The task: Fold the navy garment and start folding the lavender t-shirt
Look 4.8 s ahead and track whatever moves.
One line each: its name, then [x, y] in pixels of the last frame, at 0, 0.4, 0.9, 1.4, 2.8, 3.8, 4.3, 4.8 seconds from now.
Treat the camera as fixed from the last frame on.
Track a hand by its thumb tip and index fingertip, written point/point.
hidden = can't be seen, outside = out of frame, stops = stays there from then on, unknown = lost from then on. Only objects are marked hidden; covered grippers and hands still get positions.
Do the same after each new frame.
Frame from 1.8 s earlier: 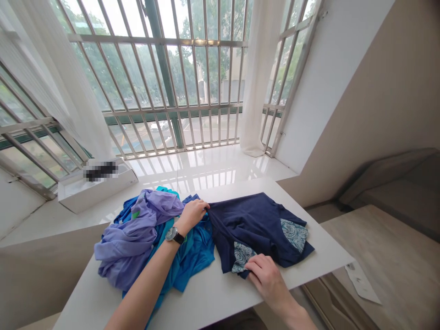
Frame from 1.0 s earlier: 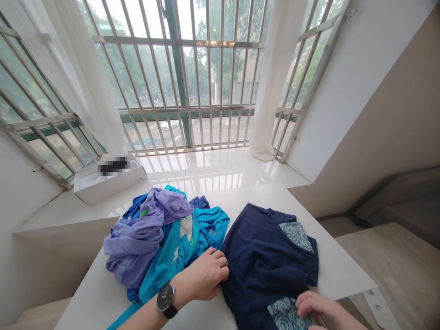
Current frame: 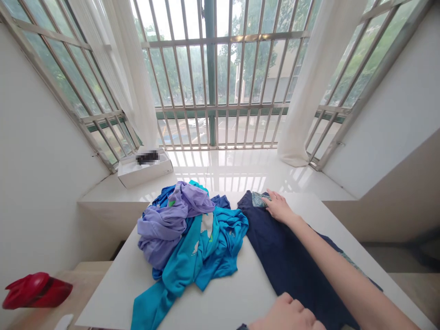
navy t-shirt with patterned shoulders: [297, 266] [311, 262] [306, 261] [307, 267] [274, 269] [275, 277] [275, 263] [272, 264]
right hand: [271, 207]/[264, 199] [248, 245]/[250, 235] [249, 226]/[249, 225] [257, 238]/[252, 235] outside [310, 237]/[309, 239] [321, 305]/[319, 308] outside

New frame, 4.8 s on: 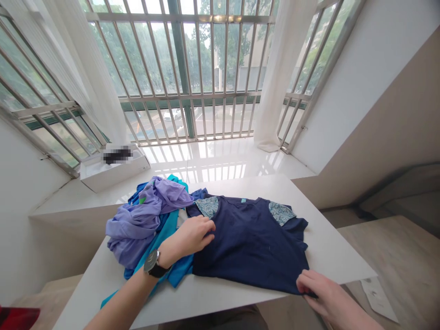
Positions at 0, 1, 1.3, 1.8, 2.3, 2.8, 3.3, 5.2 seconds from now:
navy t-shirt with patterned shoulders: [249, 240] [254, 247] [257, 253] [256, 249] [254, 246] [253, 242] [253, 240] [258, 256]
left hand: [213, 237]/[213, 234] [223, 201]/[217, 207] [218, 229]/[209, 235] [219, 204]/[216, 207] [218, 202]/[216, 203] [218, 196]/[215, 197] [211, 198]/[208, 195] [201, 269]/[197, 269]
right hand: [313, 299]/[306, 300] [284, 212]/[282, 210] [312, 241]/[307, 236] [290, 214]/[287, 216] [277, 207]/[275, 208] [281, 202]/[279, 204] [283, 206]/[285, 206] [328, 285]/[332, 282]

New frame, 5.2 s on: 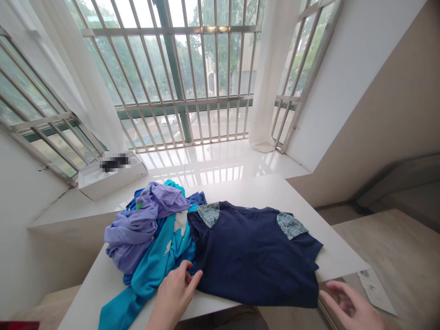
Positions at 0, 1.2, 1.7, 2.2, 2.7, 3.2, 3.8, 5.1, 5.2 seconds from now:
navy t-shirt with patterned shoulders: [253, 254] [269, 255] [276, 255] [274, 257] [275, 255] [275, 258] [262, 252] stops
left hand: [198, 270]/[195, 270] [247, 293]/[252, 286] [258, 304]/[262, 292] [256, 316]/[255, 303] [250, 278]/[252, 266] [244, 234]/[234, 213] [226, 245]/[221, 228] unknown
right hand: [320, 278]/[325, 275] [244, 207]/[238, 207] [256, 212]/[253, 215] [238, 213]/[244, 210] [237, 212]/[239, 202] [226, 201]/[229, 198] [295, 224]/[289, 224] [231, 211]/[233, 206] [231, 210]/[233, 204]

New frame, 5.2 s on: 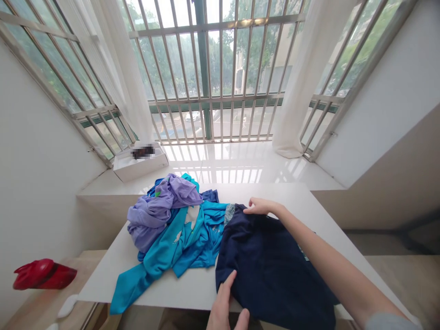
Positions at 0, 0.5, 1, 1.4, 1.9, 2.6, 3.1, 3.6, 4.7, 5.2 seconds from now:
navy t-shirt with patterned shoulders: [274, 264] [271, 259] [272, 263] [279, 263] [256, 255] [261, 254] [261, 253] [263, 246] [256, 253] [256, 255]
left hand: [247, 314]/[237, 271] [248, 292]/[235, 257] [229, 281]/[224, 260] [238, 284]/[239, 290] [214, 267]/[218, 274] [207, 280]/[221, 260] [215, 273]/[224, 276] [217, 275]/[220, 277] [222, 304]/[227, 289] [209, 296]/[210, 293]
right hand: [244, 213]/[246, 207] [249, 201]/[246, 201] [266, 210]/[261, 207] [278, 197]/[277, 198] [230, 203]/[229, 200] [242, 209]/[243, 208] [241, 205]/[242, 204] [226, 297]/[231, 288] [229, 286]/[226, 298] [222, 290]/[218, 299]

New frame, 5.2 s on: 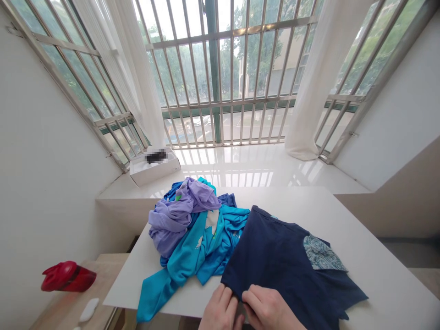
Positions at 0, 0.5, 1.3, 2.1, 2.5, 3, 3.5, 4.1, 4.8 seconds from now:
navy t-shirt with patterned shoulders: [285, 264] [284, 269] [288, 274] [296, 238] [297, 240] [301, 239] [297, 239] [296, 212] [293, 208]
left hand: [238, 308]/[238, 304] [227, 294]/[222, 286] [235, 271]/[235, 269] [256, 208]/[252, 197] [266, 252]/[259, 238] [273, 235]/[270, 229] [268, 236]/[265, 227] [262, 212]/[259, 204] [261, 195]/[256, 186]
right hand: [250, 302]/[248, 311] [243, 306]/[241, 310] [262, 221]/[257, 214] [313, 208]/[314, 210] [335, 244]/[329, 242] [335, 243]/[328, 247] [331, 241]/[338, 247] [339, 220]/[329, 214] [326, 197]/[327, 196]

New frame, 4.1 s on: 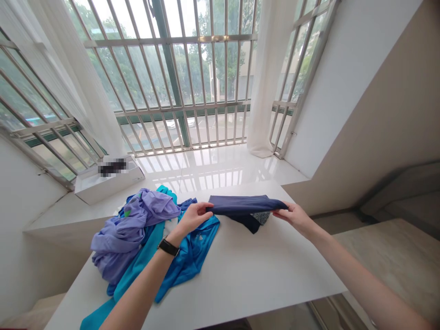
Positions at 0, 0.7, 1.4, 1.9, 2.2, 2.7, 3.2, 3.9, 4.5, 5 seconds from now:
navy t-shirt with patterned shoulders: [244, 208] [242, 205] [242, 207] [243, 219] [245, 220] [258, 231] [258, 226] [259, 229] [258, 239] [251, 246]
left hand: [214, 213]/[214, 206] [214, 198]/[211, 189] [212, 211]/[209, 209] [215, 230]/[214, 229] [217, 237]/[219, 234] [241, 252]/[246, 242] [238, 257]/[239, 251] [248, 263]/[244, 262] [248, 205]/[243, 202] [229, 210]/[228, 199]
right hand: [274, 210]/[270, 205] [267, 191]/[268, 190] [271, 206]/[267, 204] [274, 231]/[280, 238] [280, 236]/[289, 240] [282, 215]/[284, 212] [262, 265]/[256, 262] [268, 273]/[261, 273] [284, 213]/[286, 214] [254, 206]/[255, 198]

